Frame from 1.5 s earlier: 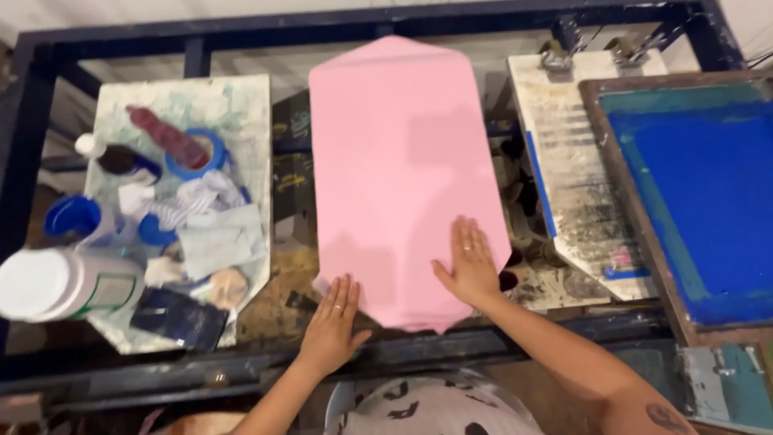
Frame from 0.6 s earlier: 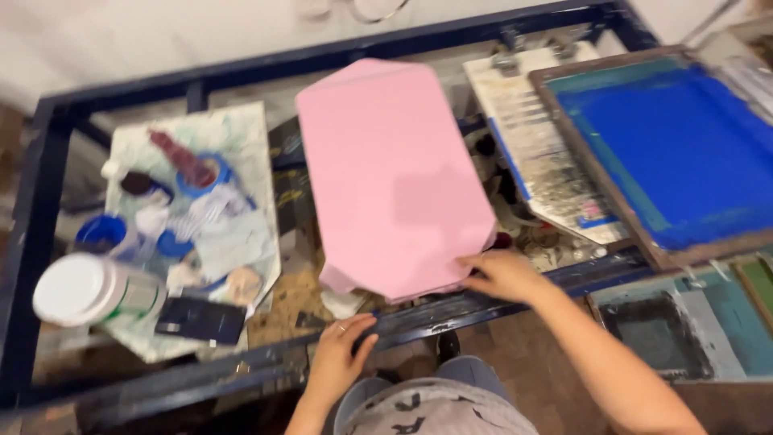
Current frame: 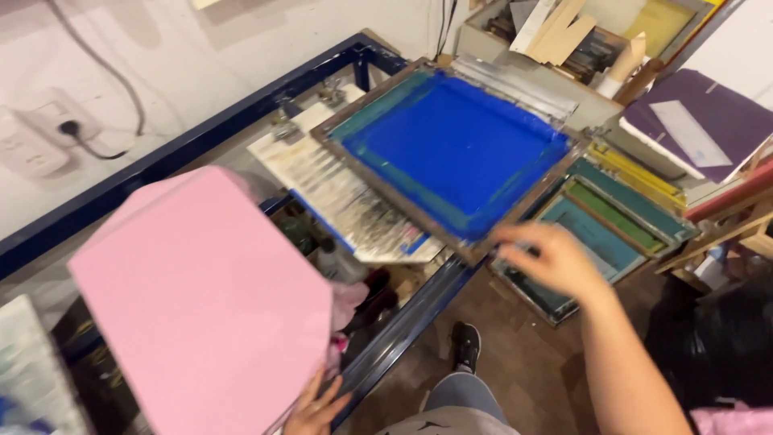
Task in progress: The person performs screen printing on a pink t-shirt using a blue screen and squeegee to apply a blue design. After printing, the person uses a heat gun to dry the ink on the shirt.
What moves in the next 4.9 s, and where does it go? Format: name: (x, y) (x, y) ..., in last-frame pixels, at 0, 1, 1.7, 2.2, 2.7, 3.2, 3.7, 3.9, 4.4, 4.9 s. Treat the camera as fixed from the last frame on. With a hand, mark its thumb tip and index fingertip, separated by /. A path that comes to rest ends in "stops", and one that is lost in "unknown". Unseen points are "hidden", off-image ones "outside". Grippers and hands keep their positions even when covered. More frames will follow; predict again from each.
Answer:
wooden-framed blue printing screen: (449, 151) (420, 234) (321, 175) (273, 209) (290, 230) (300, 279) (287, 285) (290, 286) (312, 293) (312, 293)
metal-handled squeegee: (513, 87) (477, 156) (455, 162) (392, 189) (394, 168) (383, 197) (345, 158) (233, 145) (261, 230) (229, 212)
left hand: (333, 412)/(349, 394) (346, 334)/(348, 333) (210, 327)/(238, 309) (197, 369)/(215, 350) (216, 364)/(230, 351) (228, 384)/(240, 383) (402, 408)/(353, 379) (399, 404)/(354, 375) unknown
right hand: (501, 253)/(491, 237) (478, 147)/(481, 171) (442, 133)/(438, 139) (402, 152)/(396, 180) (412, 166)/(404, 188) (397, 197)/(391, 211) (372, 171)/(357, 186) (274, 170)/(273, 151) (276, 236)/(272, 222) (247, 219)/(264, 196)

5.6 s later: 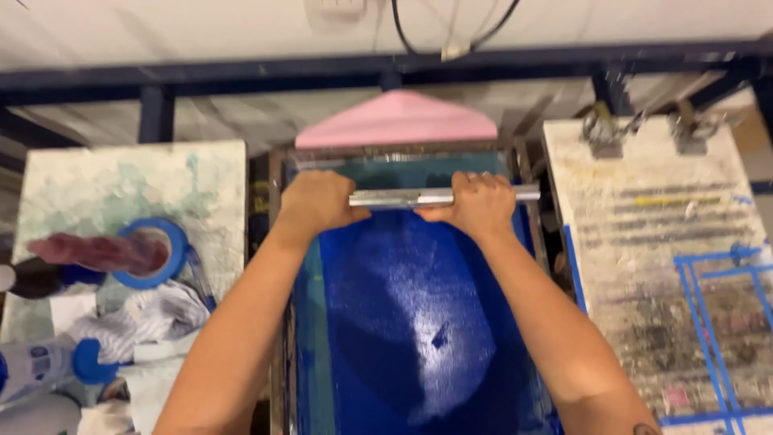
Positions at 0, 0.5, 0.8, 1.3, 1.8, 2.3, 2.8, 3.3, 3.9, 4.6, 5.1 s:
metal-handled squeegee: (413, 197) (411, 207) (409, 219) (405, 237) (419, 259) (404, 236) (387, 142) (387, 135) (393, 133) (396, 151) (396, 172)
left hand: (369, 216)/(342, 205) (361, 226)/(342, 216) (359, 236)/(342, 228) (350, 255)/(332, 245) (365, 276)/(348, 263) (364, 265)/(338, 252) (351, 168)/(329, 151) (356, 163)/(328, 129) (356, 151)/(330, 145) (354, 167)/(331, 159) (355, 190)/(331, 182)
right hand: (416, 216)/(462, 195) (413, 226)/(459, 203) (413, 236)/(459, 214) (409, 254)/(457, 235) (427, 273)/(474, 256) (416, 261)/(454, 234) (399, 160)/(431, 138) (400, 155)/(417, 131) (374, 148)/(416, 125) (375, 166)/(422, 149) (378, 187)/(423, 168)

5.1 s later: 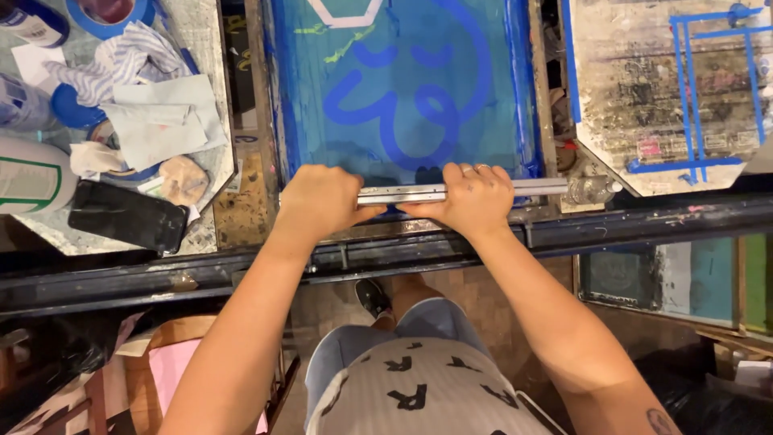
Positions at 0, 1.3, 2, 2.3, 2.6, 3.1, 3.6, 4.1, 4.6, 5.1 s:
wooden-framed blue printing screen: (405, 73) (405, 73) (405, 73) (405, 73) (405, 73) (405, 73) (347, 113) (360, 116) (440, 97) (494, 125)
metal-handled squeegee: (423, 193) (405, 60) (415, 108) (415, 125) (415, 132) (397, 85) (504, 102) (526, 87) (629, 62) (655, 90)
left hand: (376, 216)/(346, 202) (377, 91)/(340, 70) (374, 124)/(346, 113) (374, 141)/(347, 128) (375, 150)/(345, 137) (370, 90)/(334, 7) (242, 186)/(248, 209) (238, 189)/(254, 200) (296, 193)/(310, 205) (353, 194)/(361, 215)
right hand: (402, 212)/(454, 189) (403, 91)/(441, 59) (401, 126)/(449, 104) (401, 142)/(451, 122) (402, 151)/(449, 127) (416, 95)/(437, 76) (512, 86)/(506, 107) (537, 80)/(520, 100) (649, 78)/(618, 88) (672, 91)/(637, 100)

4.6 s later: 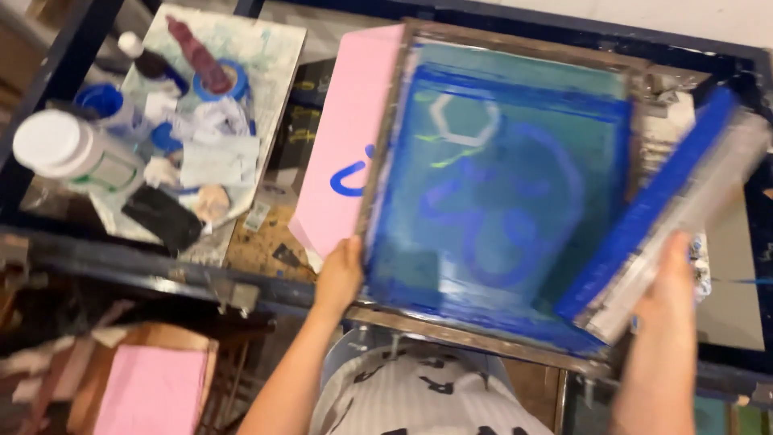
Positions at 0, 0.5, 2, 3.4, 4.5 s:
wooden-framed blue printing screen: (501, 193) (535, 228) (569, 244) (607, 258) (552, 259)
metal-handled squeegee: (664, 217) (690, 249) (700, 243) (586, 225) (578, 133)
left hand: (355, 239)/(360, 254) (400, 255)/(398, 277) (455, 279)/(450, 289) (483, 288)/(472, 285) (415, 298)/(411, 302)
right hand: (681, 234)/(654, 237) (705, 254)/(673, 254) (685, 235)/(711, 249) (602, 206)/(617, 220) (563, 145)/(586, 141)

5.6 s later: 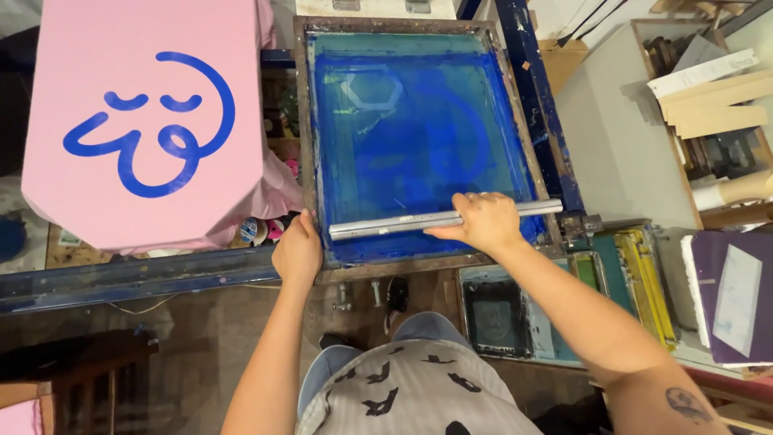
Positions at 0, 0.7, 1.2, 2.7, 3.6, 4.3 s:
wooden-framed blue printing screen: (417, 145) (441, 163) (443, 154) (325, 141) (307, 134) outside
metal-handled squeegee: (447, 220) (531, 144) (561, 145) (449, 139) (329, 55) (331, 84)
left hand: (304, 212)/(313, 229) (306, 226)/(303, 230) (286, 216)/(302, 229) (223, 194)/(238, 202) (340, 318)/(343, 283) (331, 286)/(328, 277)
right hand: (428, 235)/(463, 215) (533, 120)/(527, 137) (587, 141)/(566, 146) (462, 129)/(449, 134) (327, 65)/(358, 62) (334, 87)/(373, 86)

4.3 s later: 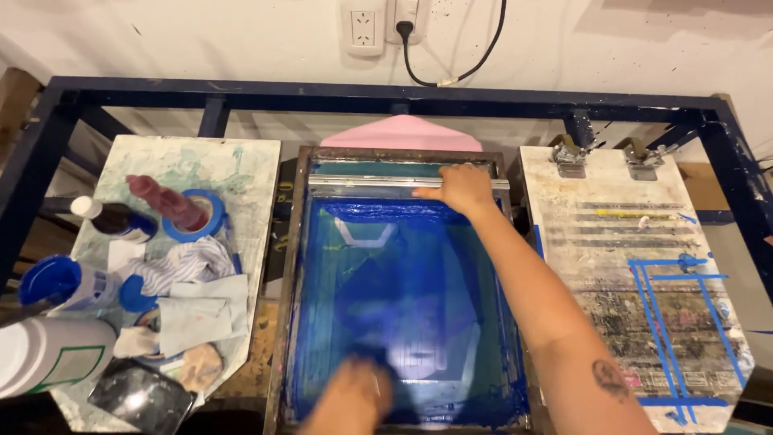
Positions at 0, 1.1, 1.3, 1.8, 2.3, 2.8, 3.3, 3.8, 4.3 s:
metal-handled squeegee: (408, 187) (420, 201) (420, 220) (421, 291) (421, 277) (404, 163) (401, 144) (407, 176) (408, 182)
left hand: (389, 399)/(386, 387) (361, 212)/(350, 205) (359, 232)/(347, 226) (345, 306)/(339, 293) (363, 290)/(350, 278) (357, 169)/(346, 162) (373, 163)/(359, 147) (372, 190)/(359, 179) (373, 195)/(363, 185)
right hand: (411, 193)/(448, 189) (416, 219)/(459, 200) (416, 240)/(461, 222) (418, 305)/(463, 293) (420, 291)/(464, 274) (408, 178)/(438, 160) (393, 162)/(420, 143) (390, 191)/(430, 172) (391, 196)/(433, 180)

